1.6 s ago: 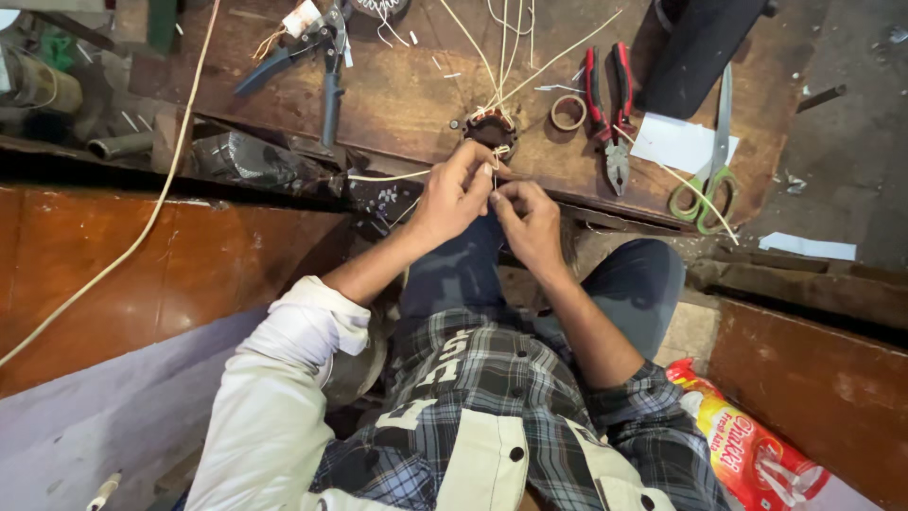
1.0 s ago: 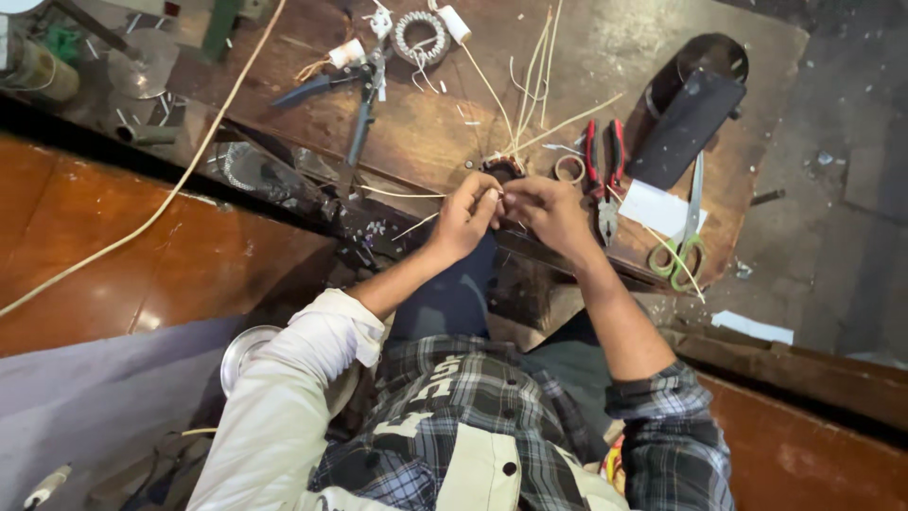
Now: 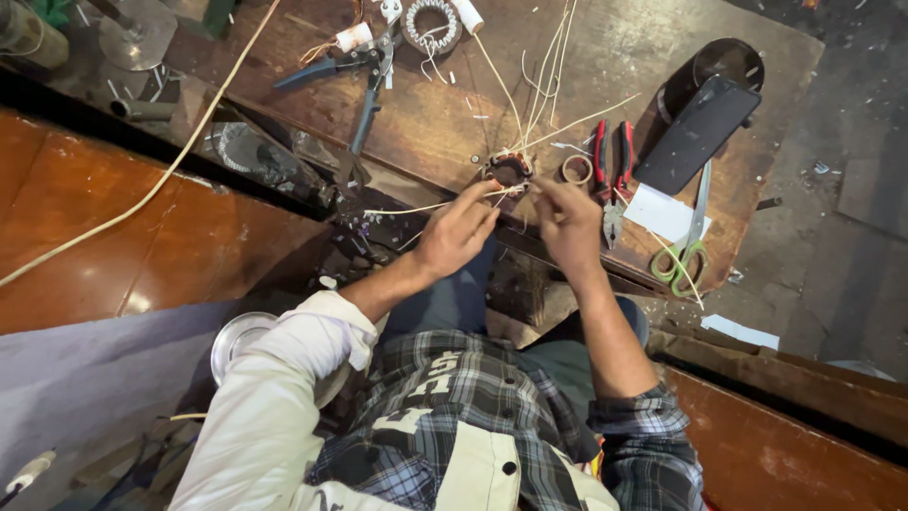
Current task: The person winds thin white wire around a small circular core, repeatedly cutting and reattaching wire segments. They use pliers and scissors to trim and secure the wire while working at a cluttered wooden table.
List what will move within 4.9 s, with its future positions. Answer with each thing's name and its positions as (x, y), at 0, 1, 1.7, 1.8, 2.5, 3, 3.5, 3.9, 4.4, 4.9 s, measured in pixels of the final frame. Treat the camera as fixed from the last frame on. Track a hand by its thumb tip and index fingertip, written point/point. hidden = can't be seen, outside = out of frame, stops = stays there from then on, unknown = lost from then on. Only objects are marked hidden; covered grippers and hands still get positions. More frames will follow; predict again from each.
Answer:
small circular motor stator with copper coils and white leads: (508, 172) (505, 170) (506, 167) (506, 169) (505, 151) (507, 151) (507, 160) (499, 160) (510, 160) (515, 170)
green-handled scissors: (690, 241) (690, 241) (690, 241) (690, 241) (690, 241) (690, 241) (690, 241) (690, 241) (690, 241) (704, 211)
thin white binding thread: hidden hidden hidden (519, 223) hidden hidden hidden (527, 182) (513, 233) (506, 235)
left hand: (496, 215)/(491, 209) (504, 217)/(504, 205) (497, 212)/(502, 197) (495, 214)/(502, 198) (500, 184)/(505, 183) (487, 183)/(485, 177) (508, 208)/(508, 197) (485, 188)/(483, 182) (499, 196)/(500, 196) (498, 187)/(490, 188)
right hand: (534, 193)/(534, 176) (524, 198)/(525, 188) (530, 197)/(530, 189) (528, 174)/(534, 169) (512, 188)/(526, 190) (508, 225)/(519, 218) (512, 210)/(508, 220) (525, 207)/(545, 204) (621, 258)/(629, 245) (656, 230)/(662, 231)

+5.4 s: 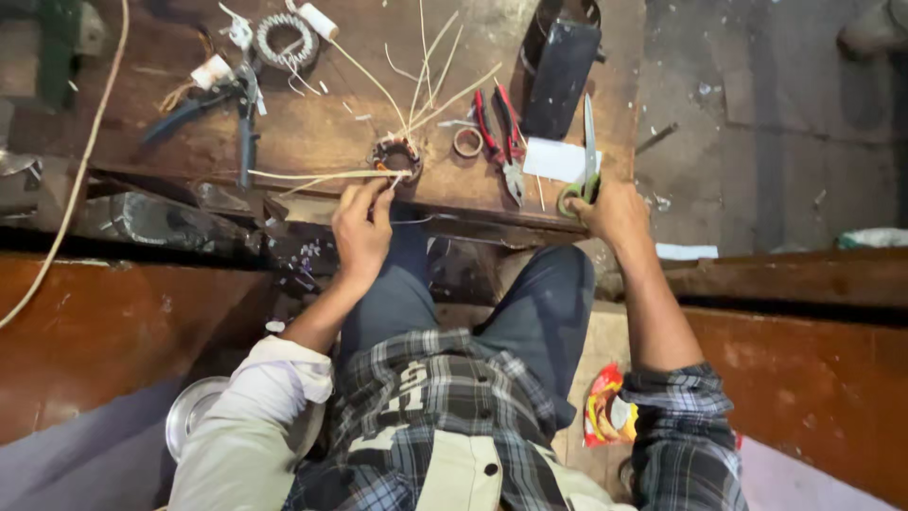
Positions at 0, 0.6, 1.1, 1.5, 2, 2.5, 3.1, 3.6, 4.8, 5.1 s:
small circular motor stator with copper coils and white leads: (396, 159) (387, 153) (391, 151) (387, 150) (381, 148) (381, 148) (383, 152) (399, 154) (408, 149) (397, 148)
green-handled scissors: (589, 173) (451, 249) (408, 199) (406, 193) (467, 199) (528, 143) (538, 148) stops
thin white binding thread: (410, 220) (392, 204) (391, 187) (395, 204) (399, 223) (455, 269) hidden hidden hidden hidden
left hand: (389, 190)/(383, 179) (377, 171)/(373, 167) (390, 200)/(387, 195) (397, 198)/(395, 192) (389, 240)/(389, 243) (442, 270)/(437, 252) (350, 249)/(349, 225) (341, 188)/(347, 148) (401, 191)/(395, 153) (405, 216)/(400, 187)
right hand: (571, 205)/(596, 190) (449, 282)/(459, 238) (403, 243)/(422, 188) (401, 240)/(418, 189) (445, 219)/(488, 163) (512, 195)/(517, 170) (388, 207)/(382, 172) (452, 151)/(448, 153) (412, 211)/(414, 195) (458, 263)/(445, 257)

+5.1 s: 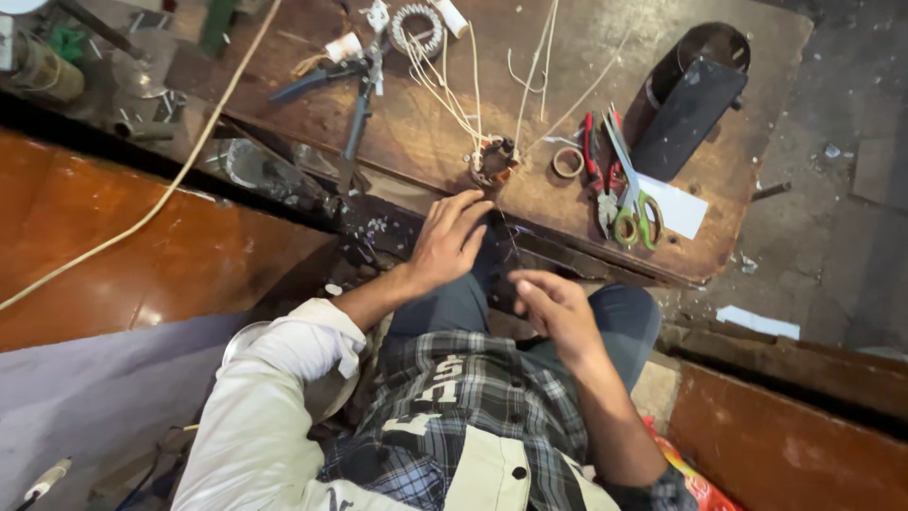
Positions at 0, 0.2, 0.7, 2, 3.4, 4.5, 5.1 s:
small circular motor stator with copper coils and white leads: (492, 160) (492, 160) (492, 160) (508, 167) (496, 180) stops
green-handled scissors: (631, 189) (631, 189) (631, 189) (631, 189) (623, 198) (705, 246) (705, 246)
thin white wire sleeve: hidden hidden hidden hidden hidden (635, 190) (808, 396)
left hand: (485, 228)/(489, 200) (527, 273)/(537, 260) (594, 333)/(603, 324) (527, 202)/(520, 160) (521, 278)/(517, 277) (602, 363)/(598, 360) (655, 374)/(660, 369)
right hand: (523, 286)/(512, 277) (554, 335)/(545, 324) (634, 382)/(637, 366) (544, 193)/(546, 178) (618, 236)/(654, 198) (651, 269)/(652, 266) (720, 388)/(712, 364)

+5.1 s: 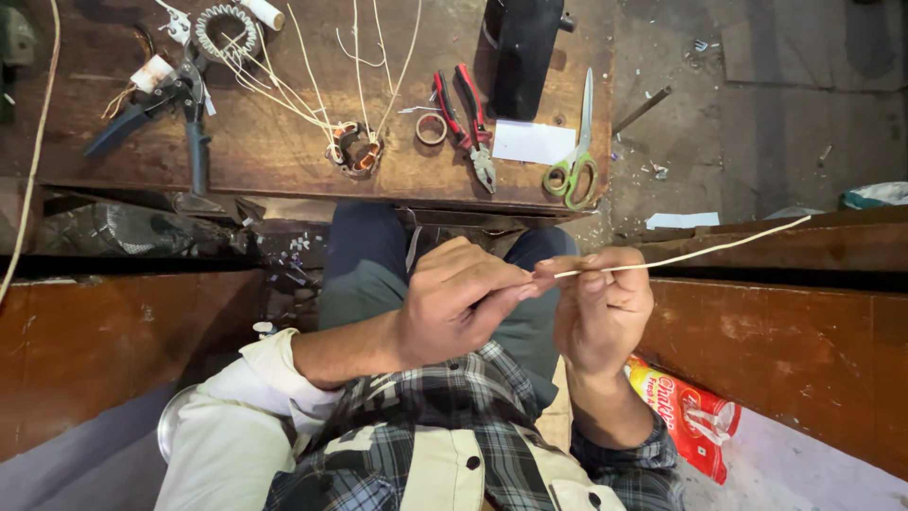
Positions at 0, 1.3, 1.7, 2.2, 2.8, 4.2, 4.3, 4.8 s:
thin white wire sleeve: (684, 257) (530, 213) (513, 192) (504, 169) (486, 130) (239, 151) stops
left hand: (530, 290)/(528, 284) (466, 250)/(454, 220) (445, 233)/(430, 201) (428, 211)/(421, 203) (399, 193)/(391, 167) (355, 225)/(330, 192) (413, 273)/(424, 243) (499, 297)/(494, 286)
right hand: (599, 280)/(592, 260) (504, 227)/(508, 213) (489, 205)/(491, 195) (466, 192)/(469, 181) (435, 177)/(436, 168) (387, 242)/(385, 248) (423, 276)/(416, 272) (540, 312)/(542, 296)

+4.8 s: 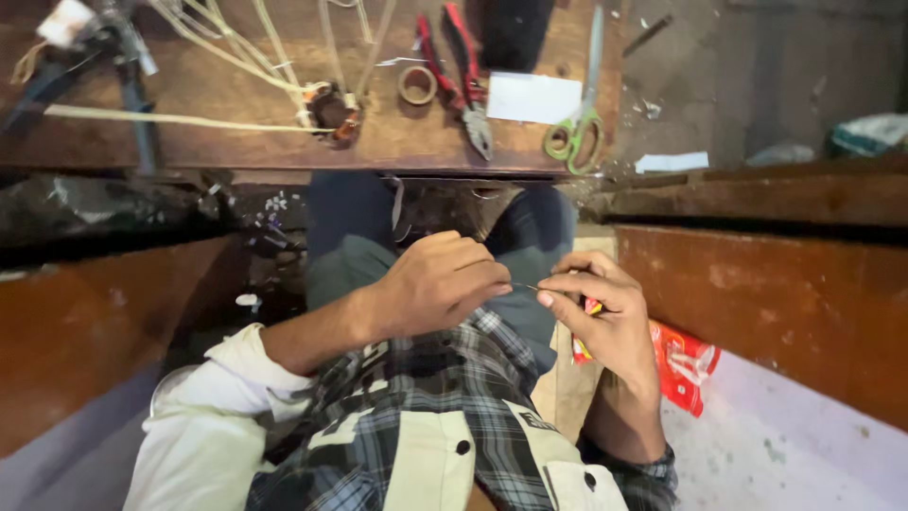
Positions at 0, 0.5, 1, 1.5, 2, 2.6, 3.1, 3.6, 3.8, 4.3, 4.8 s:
left hand: (505, 291)/(500, 279) (548, 305)/(550, 287) (546, 296)/(548, 286) (537, 285)/(541, 295) (532, 273)/(533, 267) (519, 266)/(517, 262) (506, 254)/(500, 254) (506, 253)/(503, 259) (508, 256)/(501, 261) (501, 249)/(501, 259) (490, 227)/(494, 234)
right hand: (547, 298)/(549, 281) (571, 298)/(580, 273) (569, 290)/(580, 271) (560, 287)/(559, 281) (545, 274)/(546, 261) (538, 278)/(535, 253) (510, 279)/(524, 240) (497, 294)/(532, 236) (539, 324)/(529, 266) (556, 320)/(528, 261) (559, 272)/(537, 295)

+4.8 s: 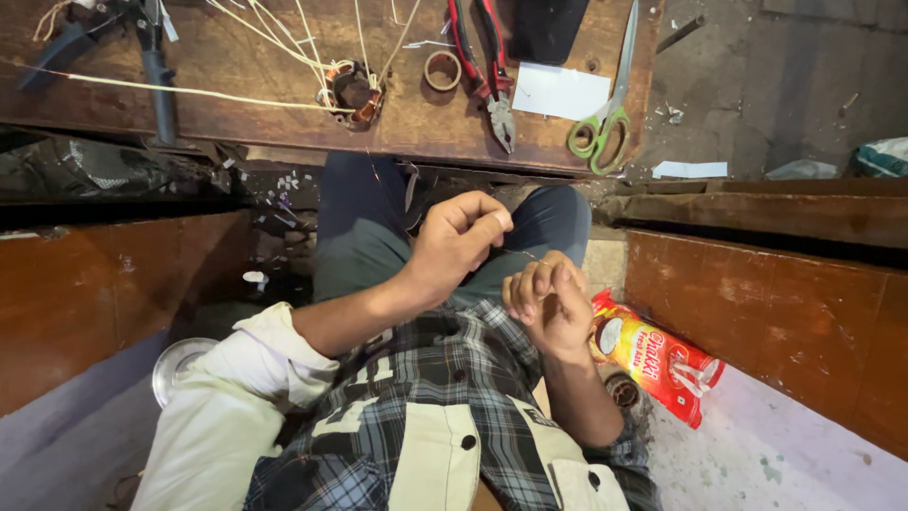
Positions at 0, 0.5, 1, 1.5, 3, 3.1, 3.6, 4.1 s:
left hand: (504, 218)/(508, 225) (510, 254)/(518, 255) (507, 251)/(511, 256) (506, 258)/(512, 257) (488, 237)/(482, 239) (486, 231)/(480, 235) (483, 222)/(478, 236) (480, 223)/(475, 239)
right hand: (571, 266)/(547, 289) (577, 257)/(555, 286) (581, 256)/(554, 286) (572, 251)/(555, 281) (487, 257)/(496, 227) (485, 264)/(509, 208) (463, 295)/(473, 259) (465, 289)/(480, 272)

